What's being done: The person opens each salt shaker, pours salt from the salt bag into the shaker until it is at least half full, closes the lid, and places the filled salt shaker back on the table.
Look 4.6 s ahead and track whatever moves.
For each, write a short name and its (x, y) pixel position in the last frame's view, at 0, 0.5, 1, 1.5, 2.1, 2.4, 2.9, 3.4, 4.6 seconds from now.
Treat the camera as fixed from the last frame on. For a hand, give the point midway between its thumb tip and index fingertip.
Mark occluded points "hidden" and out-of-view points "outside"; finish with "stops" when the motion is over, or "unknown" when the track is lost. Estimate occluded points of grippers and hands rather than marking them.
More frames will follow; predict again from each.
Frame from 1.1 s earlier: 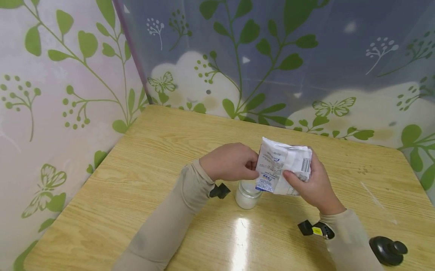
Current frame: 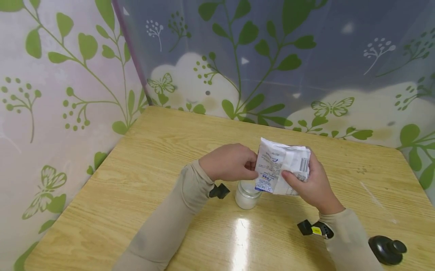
white salt bag: (281, 167) (282, 167) (282, 167) (282, 167) (284, 165) (285, 163) (290, 159) (293, 158) (306, 150)
left hand: (253, 173) (253, 174) (254, 173) (253, 173) (252, 172) (252, 171) (253, 171) (256, 166) (274, 146)
right hand: (283, 160) (282, 160) (283, 160) (283, 160) (284, 158) (286, 157) (291, 153) (297, 151) (321, 143)

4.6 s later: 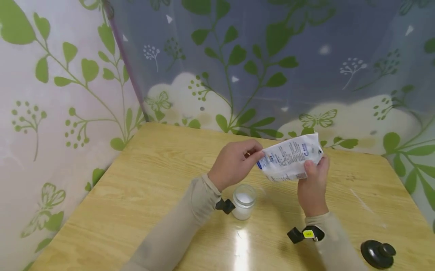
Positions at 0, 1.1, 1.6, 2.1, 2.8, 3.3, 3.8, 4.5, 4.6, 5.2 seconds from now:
white salt bag: (291, 158) (329, 183) (396, 198) (387, 199) (380, 200) stops
black salt shaker lid: (378, 254) (378, 254) (378, 254) (378, 254) (378, 254) (378, 254) (331, 227) (254, 182) (254, 183) (252, 192)
left hand: (263, 155) (273, 166) (236, 171) (234, 175) (236, 179) (245, 184) (247, 196) (250, 195) (251, 195) (249, 198)
right hand: (306, 151) (337, 169) (402, 185) (395, 188) (388, 192) (363, 235) unknown

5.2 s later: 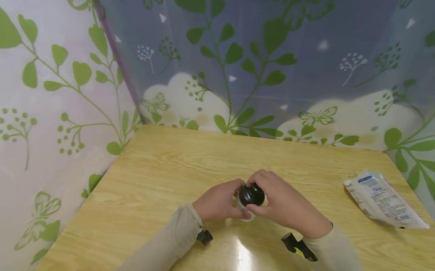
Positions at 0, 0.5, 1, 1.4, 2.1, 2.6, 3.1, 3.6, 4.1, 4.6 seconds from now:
right hand: (245, 194) (242, 191) (241, 187) (246, 186) (247, 185) (249, 186) (249, 185) (248, 186) (245, 192) (245, 187)

